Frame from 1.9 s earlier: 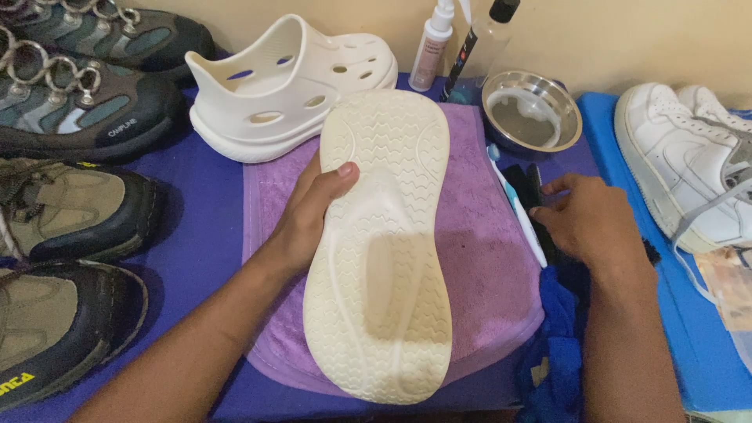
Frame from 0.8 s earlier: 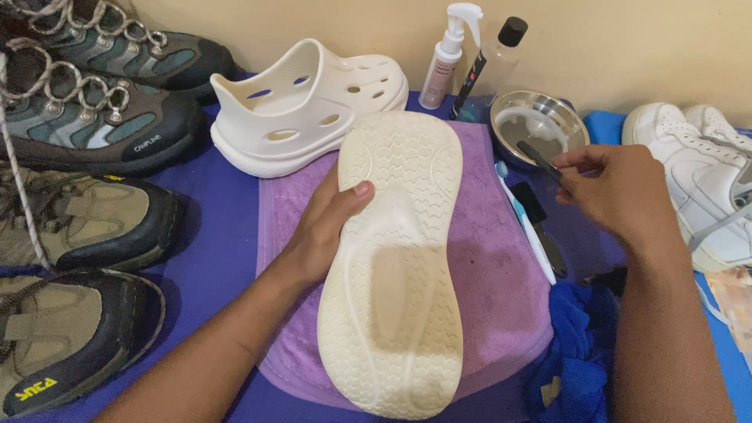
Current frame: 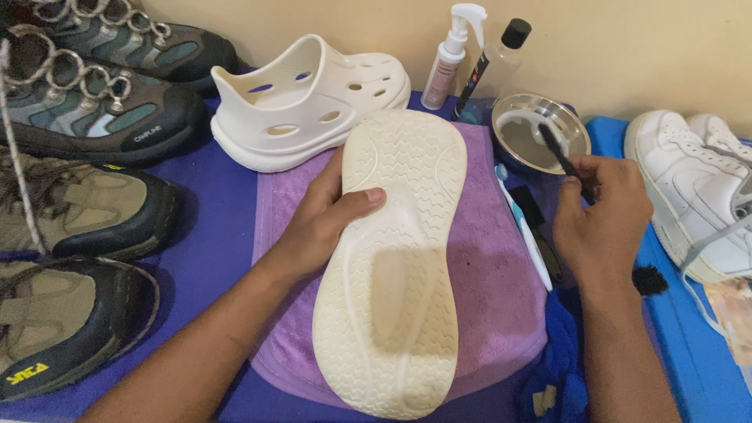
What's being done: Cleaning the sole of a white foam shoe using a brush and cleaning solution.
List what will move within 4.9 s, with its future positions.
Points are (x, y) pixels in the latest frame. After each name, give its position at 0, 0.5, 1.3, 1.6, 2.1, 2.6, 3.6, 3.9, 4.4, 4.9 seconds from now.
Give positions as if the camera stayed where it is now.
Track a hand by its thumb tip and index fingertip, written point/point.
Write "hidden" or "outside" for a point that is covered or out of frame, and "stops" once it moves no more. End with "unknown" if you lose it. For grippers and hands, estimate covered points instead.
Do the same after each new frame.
white foam clog shoe: (392, 258) (393, 221) (402, 219) stops
black toothbrush: (571, 172) (541, 184) (434, 253) (441, 238) (406, 233) (406, 265) (395, 267) (405, 262) (426, 270) (425, 232)
left hand: (379, 195)/(383, 138) (374, 169)/(374, 114) (379, 204)/(365, 100) (380, 205)/(381, 116) (380, 205)/(387, 119) (375, 206)/(404, 151) (373, 203)/(405, 152) (375, 205)/(407, 154) (372, 197)/(401, 153) (360, 184)/(404, 151)
right hand: (575, 182)/(572, 164) (541, 191)/(532, 185) (385, 305)/(428, 267) (394, 283)/(426, 247) (354, 279)/(394, 243) (350, 312)/(390, 272) (332, 310)/(381, 282) (346, 300)/(384, 278) (370, 321)/(412, 294) (361, 262)/(397, 240)

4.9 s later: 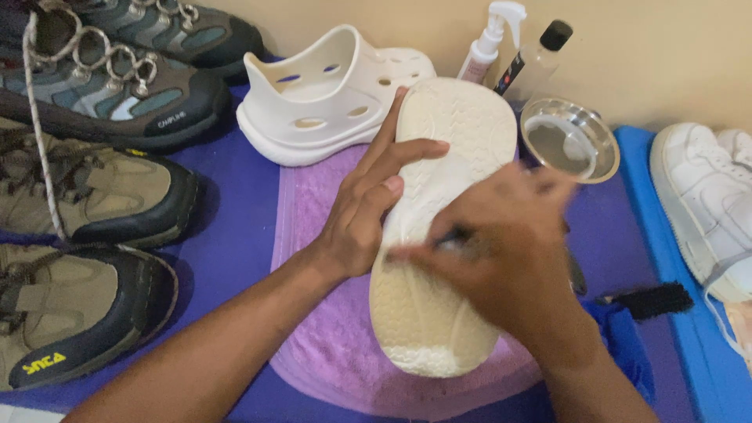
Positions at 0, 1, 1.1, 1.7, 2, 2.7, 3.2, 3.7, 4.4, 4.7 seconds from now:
white foam clog shoe: (442, 221) (449, 227) (448, 228) (448, 226) (445, 224) (418, 199) (428, 199) stops
black toothbrush: (458, 236) (497, 193) (507, 185) (514, 213) (518, 215) (494, 214) (456, 262) (490, 222) (504, 223) (489, 228)
left hand: (396, 183)/(441, 150) (391, 216)/(443, 158) (392, 217)/(443, 158) (411, 217)/(436, 158) (402, 205)/(433, 155) (404, 164)/(405, 112) (400, 194)/(423, 183) (399, 193)/(423, 184) (393, 196)/(425, 181) (392, 197)/(424, 182)
right hand: (390, 263)/(429, 243) (428, 200)/(482, 196) (445, 177)/(488, 188) (446, 242)/(487, 221) (449, 239)/(497, 220) (426, 238)/(482, 218) (397, 314)/(441, 268) (424, 247)/(477, 228) (436, 253)/(484, 229) (417, 257)/(476, 234)

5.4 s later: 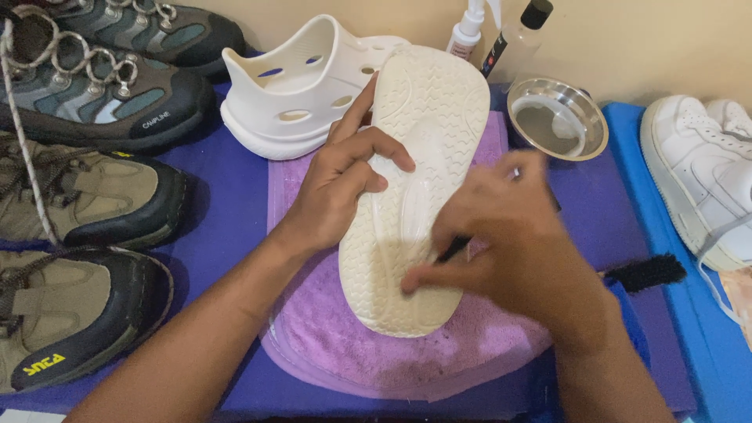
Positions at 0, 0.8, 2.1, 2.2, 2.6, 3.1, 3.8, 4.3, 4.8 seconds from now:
black toothbrush: (459, 243) (524, 177) (504, 236) (518, 207) (508, 228) (517, 208) (580, 138) (566, 151) (560, 155)
left hand: (377, 186)/(405, 170) (375, 185)/(407, 169) (373, 186)/(413, 154) stops
right hand: (400, 298)/(440, 260) (452, 177)/(528, 176) (447, 287)/(513, 233) (450, 237)/(534, 198) (445, 280)/(509, 222) (455, 244)/(530, 210) (592, 120)/(593, 158) (575, 165)/(560, 145) (570, 168)/(553, 144)

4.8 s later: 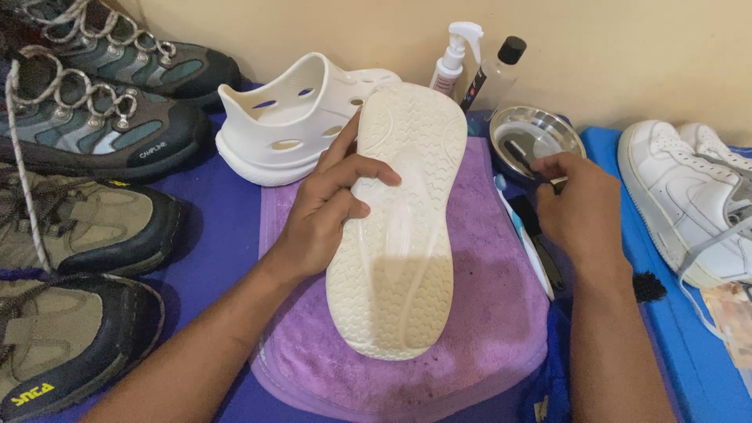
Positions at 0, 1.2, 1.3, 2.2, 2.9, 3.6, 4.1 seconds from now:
white foam clog shoe: (397, 219) (392, 203) (394, 203) (395, 204) (398, 203) stops
black toothbrush: (541, 177) (532, 160) (510, 183) (439, 274) (441, 254) (413, 244) (409, 249)
left hand: (359, 212)/(394, 181) (346, 190)/(378, 131) (356, 202)/(380, 133) (361, 212)/(391, 149) (364, 213)/(394, 177) (366, 214)/(396, 176) (369, 211)/(400, 179)
right hand: (550, 190)/(533, 167) (533, 172)/(532, 155) (499, 189)/(498, 177) (389, 315)/(426, 287) (380, 276)/(433, 264) (355, 273)/(403, 249) (346, 268)/(394, 254)

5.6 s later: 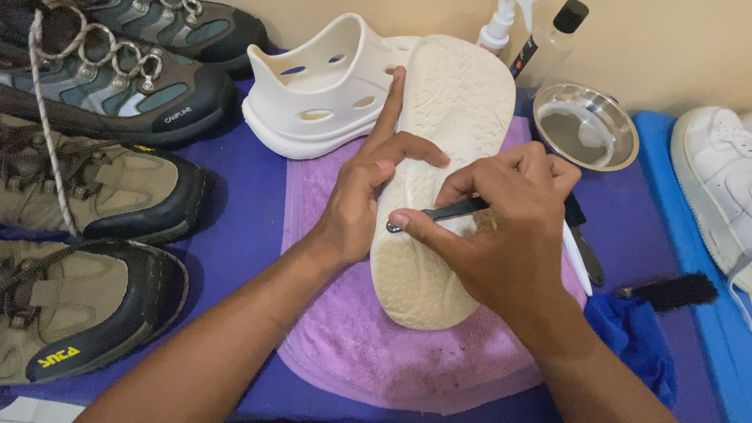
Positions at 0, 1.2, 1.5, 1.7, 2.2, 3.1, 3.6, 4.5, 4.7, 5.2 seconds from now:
black toothbrush: (465, 207) (472, 209) (459, 252) (496, 255) (480, 274) (430, 283) (432, 267) (492, 294) (488, 299) (487, 304)
left hand: (387, 164)/(443, 166) (400, 199)/(441, 161) (398, 210)/(440, 166) (399, 207)/(440, 166) (395, 212)/(437, 169) (396, 204)/(441, 170) (397, 217)/(438, 171) (392, 210)/(435, 169) stops
right hand: (391, 217)/(446, 210) (411, 236)/(451, 220) (402, 275)/(454, 254) (431, 268)/(482, 255) (426, 289)/(480, 276) (390, 303)/(449, 282) (385, 283)/(447, 255) (415, 317)/(477, 299) (407, 331)/(450, 316) (429, 315)/(481, 306)

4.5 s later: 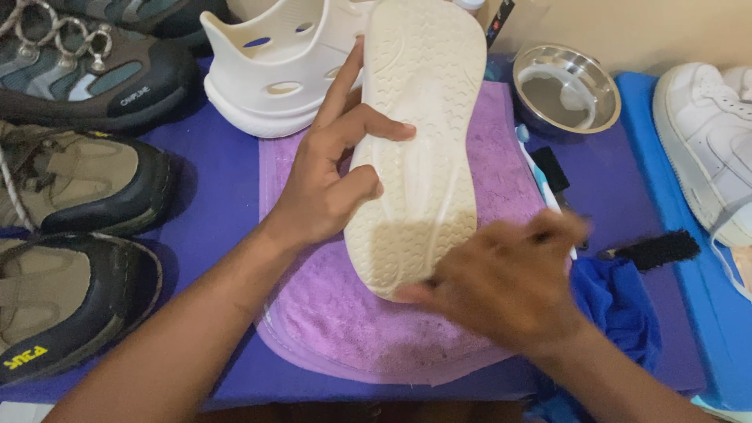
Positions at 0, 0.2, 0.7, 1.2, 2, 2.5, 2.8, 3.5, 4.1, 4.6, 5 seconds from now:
black toothbrush: (476, 264) (472, 269) (472, 275) (497, 264) (512, 187) (477, 189) (480, 187) (501, 205) (467, 194) (460, 167) (463, 158)
right hand: (398, 293)/(461, 270) (390, 307)/(434, 289) (414, 290)/(466, 278) (434, 279)/(495, 266) (454, 202)/(523, 176) (415, 232)/(464, 186) (417, 229)/(466, 183) (449, 227)/(515, 211) (410, 225)/(450, 202) (403, 198)/(423, 184) (401, 170)/(439, 163)

